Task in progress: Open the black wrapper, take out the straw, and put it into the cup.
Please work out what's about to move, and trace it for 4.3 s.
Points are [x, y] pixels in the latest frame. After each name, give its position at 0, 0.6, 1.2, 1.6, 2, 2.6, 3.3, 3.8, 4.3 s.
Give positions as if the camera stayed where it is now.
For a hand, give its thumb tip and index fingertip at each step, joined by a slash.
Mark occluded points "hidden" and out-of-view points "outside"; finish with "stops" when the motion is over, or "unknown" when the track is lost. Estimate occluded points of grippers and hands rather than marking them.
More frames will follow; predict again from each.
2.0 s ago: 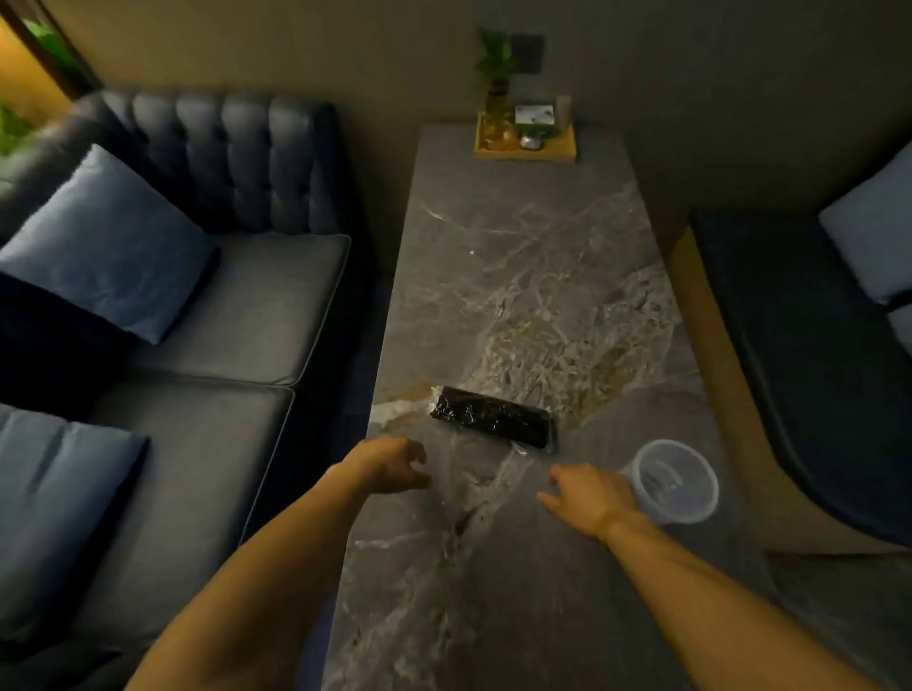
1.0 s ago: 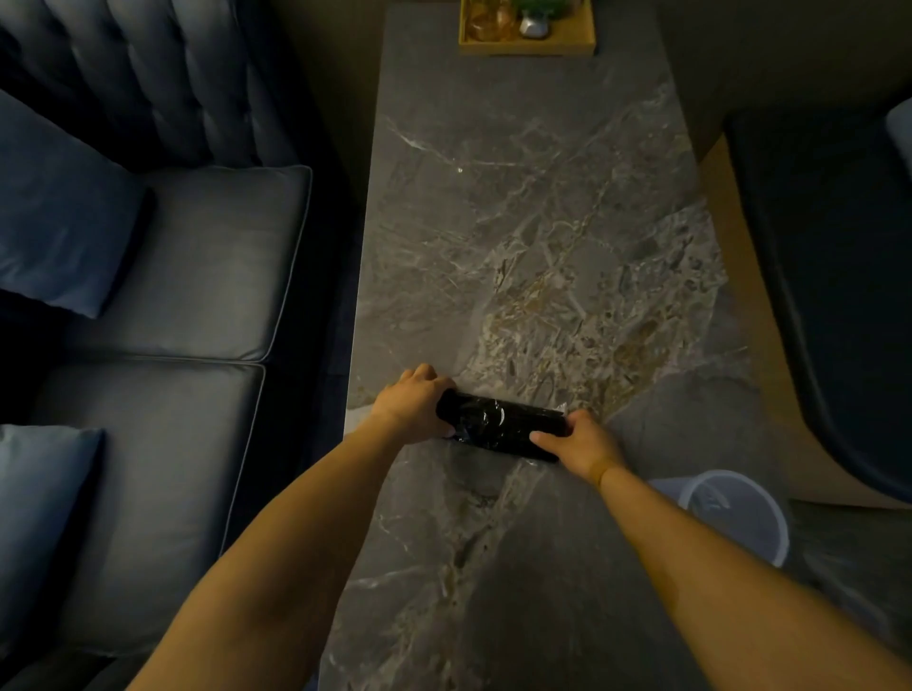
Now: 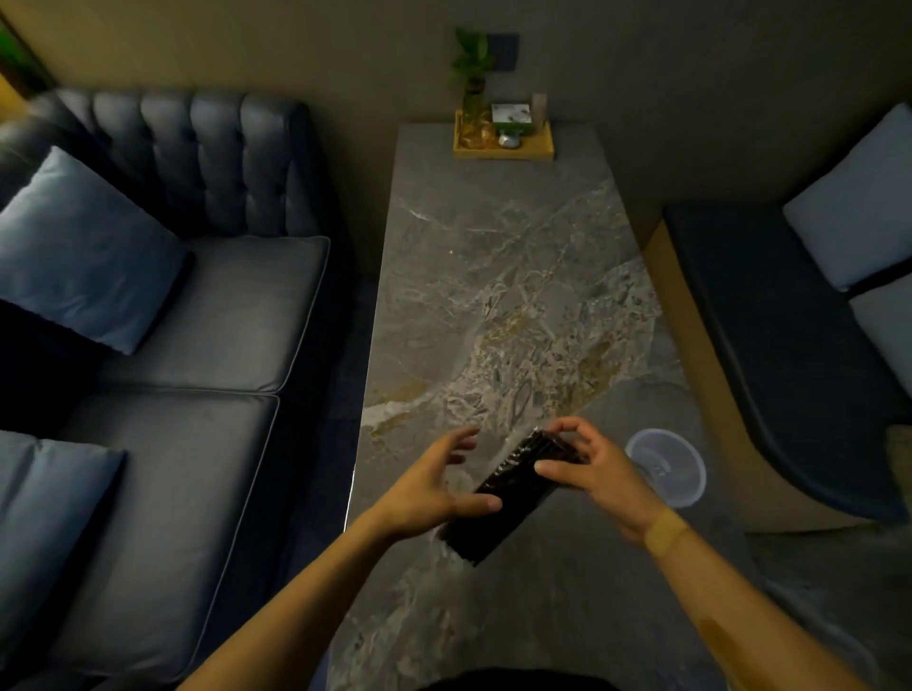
bundle of black straws: [509, 494] [614, 534] outside outside outside outside [697, 637] [691, 637] [652, 619]
clear plastic wrapper: [509, 492] [615, 526] [750, 676] outside outside [733, 625] [692, 601] [672, 588] [654, 556]
left hand: [497, 505]/[482, 434] [607, 543]/[591, 506] [696, 630]/[714, 590] [708, 624]/[700, 595] [684, 568]/[677, 562] [663, 548]/[647, 517] [630, 545]/[621, 516] [629, 540]/[612, 509] [611, 535]/[595, 496]
right hand: [537, 467]/[543, 436] [602, 565]/[613, 504] [693, 551]/[674, 523] [720, 665]/[670, 556] [721, 690]/[663, 557] [721, 676]/[659, 554] [666, 614]/[675, 512] [663, 572]/[672, 583] [714, 534]/[696, 532]

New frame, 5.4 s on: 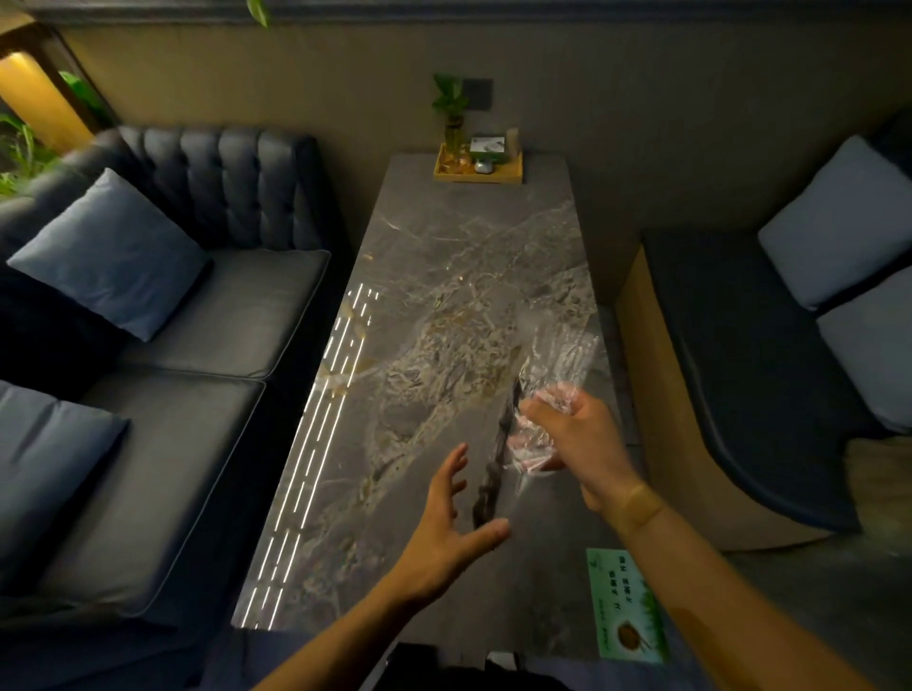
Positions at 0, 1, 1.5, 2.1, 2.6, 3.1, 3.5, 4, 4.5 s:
bundle of black straws: [497, 456] [422, 413] [434, 423] [423, 411] [434, 388] [456, 383] [471, 381] [489, 375] [534, 408]
clear plastic wrapper: [542, 413] [414, 389] [426, 394] [434, 389] [456, 370] [467, 365] [474, 348] [495, 331] [531, 311]
left hand: [512, 520]/[468, 444] [352, 420]/[373, 414] [366, 425]/[379, 425] [340, 390]/[340, 384] [371, 334]/[366, 328] [389, 310]/[386, 303] [407, 284]/[404, 279] [441, 261]/[439, 256] [509, 235]/[508, 230]
right hand: [523, 403]/[521, 402] [466, 342]/[488, 325] [485, 329]/[493, 338] [545, 353]/[547, 357] [580, 380]/[574, 383] [585, 389]/[576, 390] [587, 388]/[579, 390] [597, 395]/[591, 395] [608, 403]/[605, 404]

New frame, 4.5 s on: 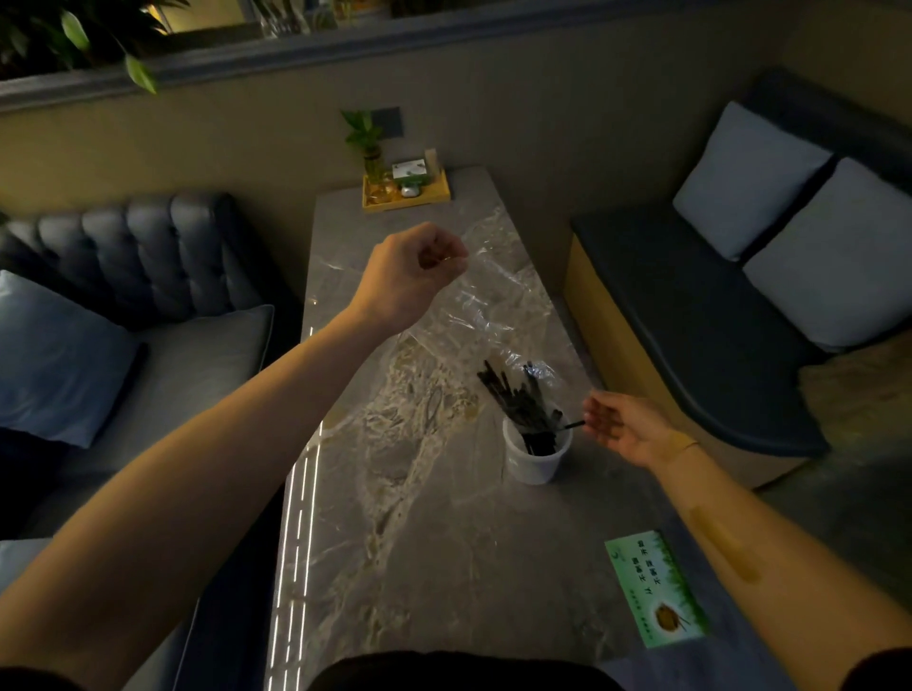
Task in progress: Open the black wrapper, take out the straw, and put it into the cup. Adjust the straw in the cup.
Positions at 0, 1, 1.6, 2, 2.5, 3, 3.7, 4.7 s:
clear plastic wrapper: [499, 328] [445, 304] [346, 361] [361, 413] [392, 468] [387, 523] [363, 574] [366, 564]
left hand: [462, 261]/[460, 256] [371, 235]/[368, 227] [211, 390]/[206, 390] [277, 500]/[267, 499] [314, 524]/[309, 505] [347, 542]/[345, 541] [316, 584]/[315, 577] [387, 522]/[385, 502]
right hand: [590, 397]/[588, 399] [564, 362]/[563, 355] [451, 374]/[477, 362] [392, 422]/[395, 409] [409, 450]/[407, 445] [419, 528]/[424, 513] [411, 569]/[409, 563] [530, 533]/[540, 526]

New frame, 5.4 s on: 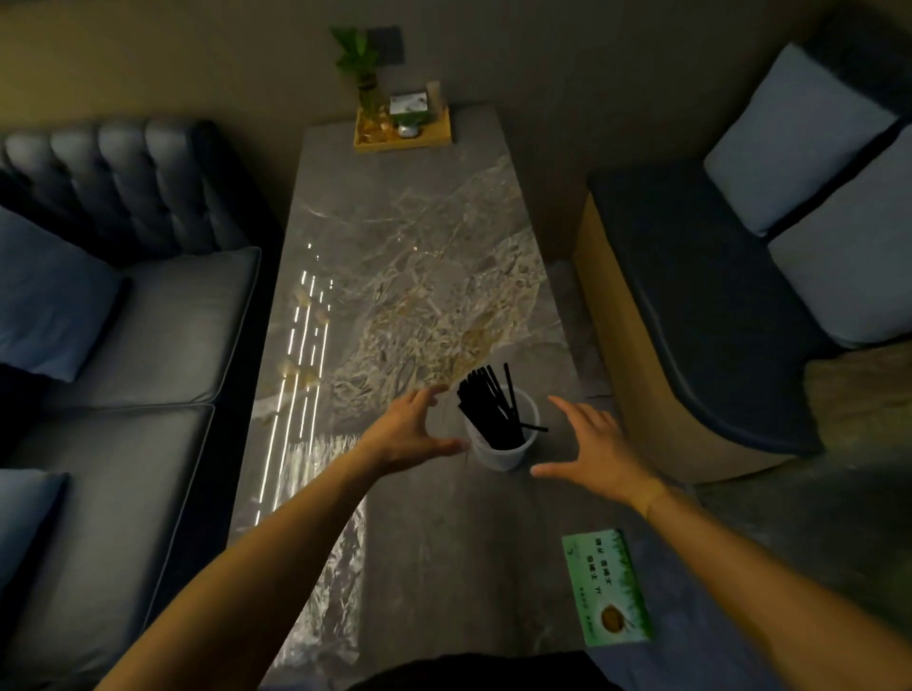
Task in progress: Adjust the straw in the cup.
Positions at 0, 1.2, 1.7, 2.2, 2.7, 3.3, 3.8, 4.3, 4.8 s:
bundle of black straws: [492, 412] [479, 398] [488, 399] [491, 398] [495, 412] [498, 417] [491, 413] stops
left hand: [469, 445]/[446, 383] [489, 418]/[478, 376] [506, 419]/[500, 372] [513, 398]/[490, 372] [486, 375]/[480, 381] [487, 378]/[480, 390] [468, 373]/[460, 352] [472, 435]/[462, 384] [466, 443]/[455, 398]
right hand: [529, 467]/[549, 393] [469, 416]/[482, 357] [479, 432]/[495, 356] [479, 426]/[490, 382] [472, 436]/[492, 382] [479, 442]/[492, 381] [473, 441]/[489, 377] [485, 433]/[487, 379] [484, 439]/[489, 381]

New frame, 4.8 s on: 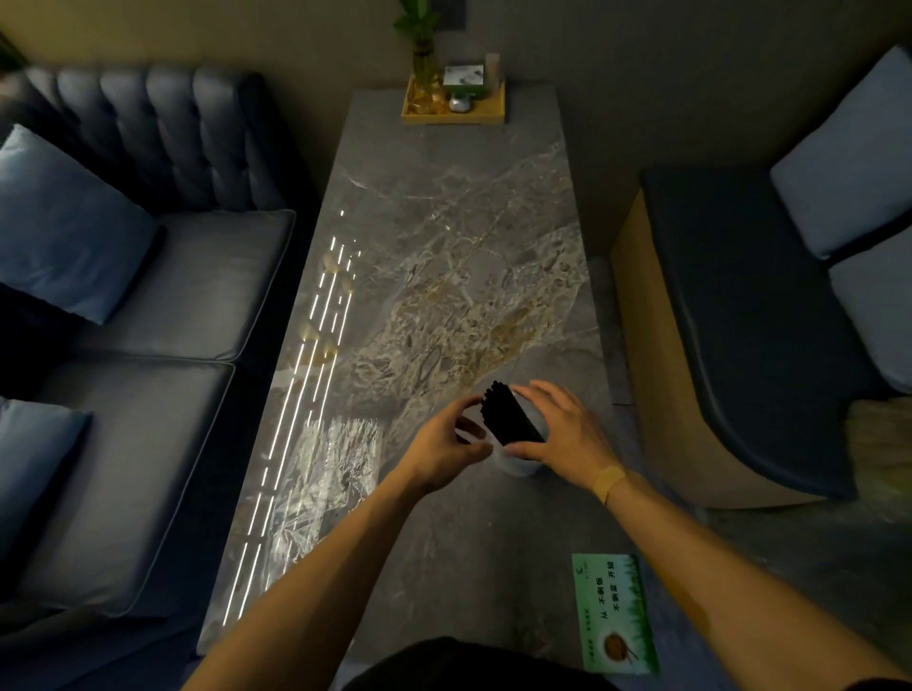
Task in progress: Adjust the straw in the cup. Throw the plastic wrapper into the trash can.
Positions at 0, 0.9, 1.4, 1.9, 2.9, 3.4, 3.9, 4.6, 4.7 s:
clear plastic wrapper: [322, 513] [322, 513] [322, 513] [332, 531] [405, 548] outside outside outside outside
left hand: [488, 449]/[481, 399] [244, 591]/[257, 562] [258, 563]/[266, 541] [281, 538]/[274, 542] [342, 539]/[346, 538] [555, 684]/[554, 685] outside outside outside
right hand: [508, 446]/[519, 385] [445, 572]/[455, 545] [371, 573]/[391, 525] [366, 539]/[375, 529] [437, 595]/[445, 580] outside outside outside outside

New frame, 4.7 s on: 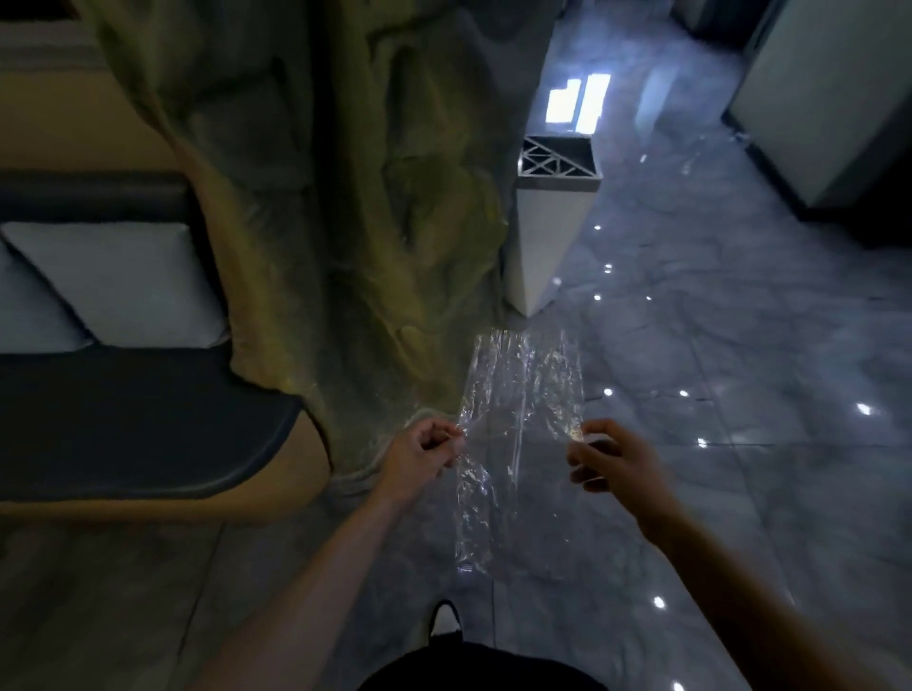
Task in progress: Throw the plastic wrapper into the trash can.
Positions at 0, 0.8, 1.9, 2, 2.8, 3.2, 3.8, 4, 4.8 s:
clear plastic wrapper: [519, 449] [615, 337] [685, 216] [680, 206] [728, 155] [747, 134] [688, 97] [662, 86] [598, 83]
left hand: [460, 444]/[458, 437] [561, 323]/[565, 321] [636, 210]/[642, 206] [635, 201]/[639, 198] [689, 150]/[692, 149] [708, 130]/[710, 131] [657, 104]/[659, 102] [635, 94]/[636, 94] [590, 96]/[593, 91]
right hand: [575, 447]/[575, 439] [664, 345]/[665, 348] [727, 218]/[721, 220] [721, 210]/[716, 211] [766, 155]/[760, 159] [783, 132]/[779, 133] [718, 88]/[713, 92] [690, 75]/[685, 79] [601, 67]/[598, 71]

